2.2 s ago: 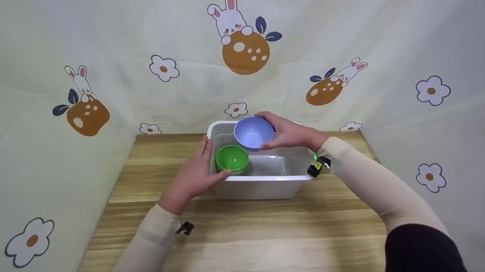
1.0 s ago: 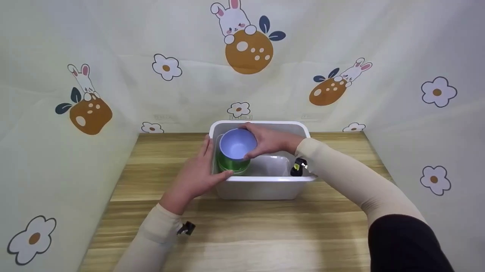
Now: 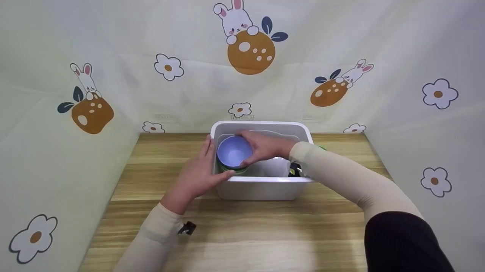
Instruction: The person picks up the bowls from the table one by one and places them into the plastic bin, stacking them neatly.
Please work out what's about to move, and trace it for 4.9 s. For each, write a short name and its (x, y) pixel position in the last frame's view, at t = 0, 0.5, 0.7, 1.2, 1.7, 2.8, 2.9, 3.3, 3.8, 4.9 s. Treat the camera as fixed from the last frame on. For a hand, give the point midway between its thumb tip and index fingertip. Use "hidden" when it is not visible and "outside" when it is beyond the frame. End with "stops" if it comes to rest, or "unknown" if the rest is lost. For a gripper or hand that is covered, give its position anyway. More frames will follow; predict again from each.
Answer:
right hand: (233, 153) (232, 155) (232, 155) (233, 158) (237, 164) (264, 135) (271, 132) (299, 129) (322, 135) (331, 149)

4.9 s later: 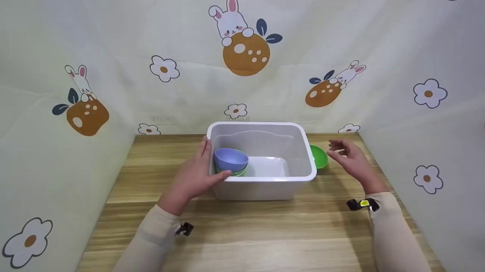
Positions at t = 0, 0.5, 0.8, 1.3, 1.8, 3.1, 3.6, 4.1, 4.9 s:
green plastic bowl: (318, 157) (318, 157) (317, 157) (317, 157) (317, 157) (321, 153) (329, 146) (331, 141) (327, 133)
right hand: (326, 149) (319, 155) (317, 158) (314, 160) (313, 160) (321, 155) (329, 149) (332, 143) (329, 134)

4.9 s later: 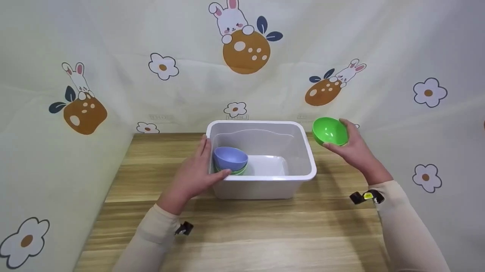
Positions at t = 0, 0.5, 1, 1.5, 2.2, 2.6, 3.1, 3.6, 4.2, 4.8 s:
green plastic bowl: (330, 132) (324, 130) (315, 128) (303, 128) (287, 131) (277, 132) (265, 133) (251, 135) (237, 141) (230, 149)
right hand: (329, 133) (323, 131) (314, 129) (301, 131) (286, 133) (276, 134) (264, 136) (249, 138) (237, 143) (230, 151)

